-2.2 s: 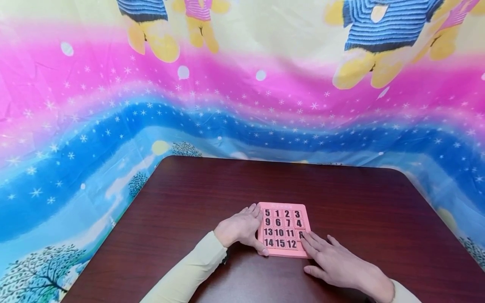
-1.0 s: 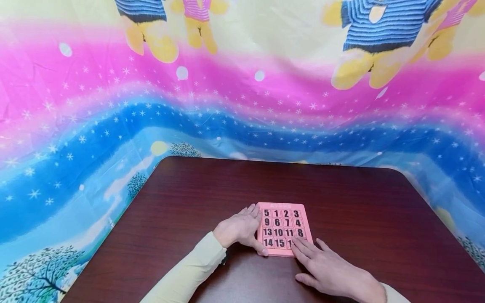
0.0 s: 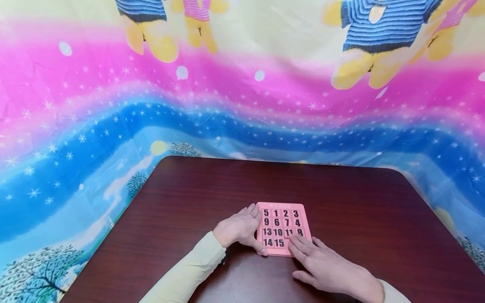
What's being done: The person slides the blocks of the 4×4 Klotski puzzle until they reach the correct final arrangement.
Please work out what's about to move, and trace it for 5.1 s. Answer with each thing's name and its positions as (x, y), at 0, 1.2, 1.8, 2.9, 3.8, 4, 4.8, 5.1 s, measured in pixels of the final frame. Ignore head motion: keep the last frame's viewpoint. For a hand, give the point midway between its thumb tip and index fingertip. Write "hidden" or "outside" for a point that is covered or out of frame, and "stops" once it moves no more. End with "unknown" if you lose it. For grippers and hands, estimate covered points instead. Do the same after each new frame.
pink tile number 15: (280, 243) (279, 243) (289, 244) hidden hidden hidden hidden hidden
pink tile number 14: (268, 242) (268, 242) (268, 242) (268, 242) (278, 243) hidden hidden hidden
pink tile number 13: (268, 231) (268, 231) (268, 231) (268, 231) (268, 231) (268, 231) (266, 237) (267, 242)
right hand: (293, 260) (283, 262) (294, 263) (273, 259) (282, 250) (275, 247) (271, 253) (272, 260)

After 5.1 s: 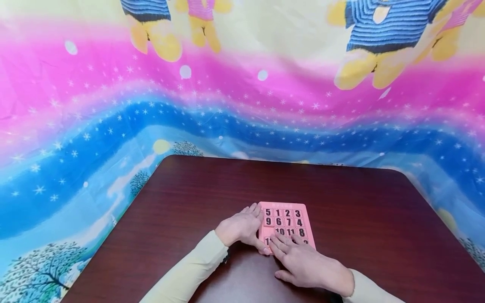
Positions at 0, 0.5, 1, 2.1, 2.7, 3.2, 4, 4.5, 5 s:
pink tile number 9: (268, 221) (268, 221) (269, 222) (269, 231) stops
pink tile number 5: (268, 212) (268, 212) (268, 212) (268, 212) (268, 213) (269, 217) (269, 222) stops
right hand: (274, 259) (273, 240) (271, 232) (273, 241) (269, 225) (269, 230) (280, 227) (279, 226) (272, 226)

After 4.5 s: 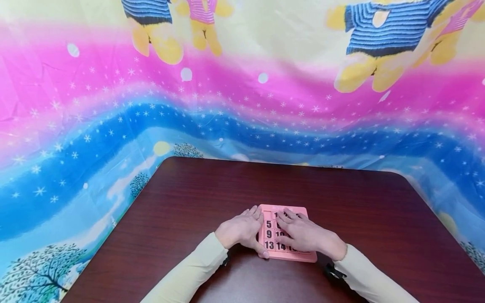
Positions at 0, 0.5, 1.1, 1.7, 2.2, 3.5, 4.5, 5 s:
pink tile number 3: hidden hidden hidden hidden hidden (298, 217) (288, 216) (288, 216)
right hand: (278, 228) (272, 228) (284, 227) (288, 229) (280, 229) (301, 232) (296, 234) (304, 245)

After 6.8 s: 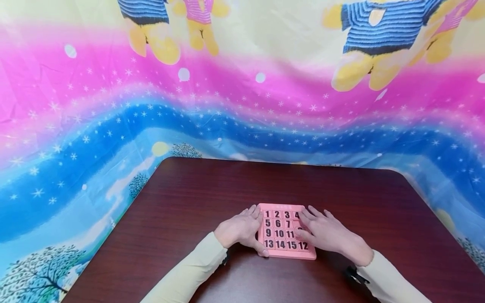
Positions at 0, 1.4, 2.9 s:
pink tile number 12: (303, 246) (303, 246) (300, 234)
right hand: (300, 225) (301, 240) (304, 253)

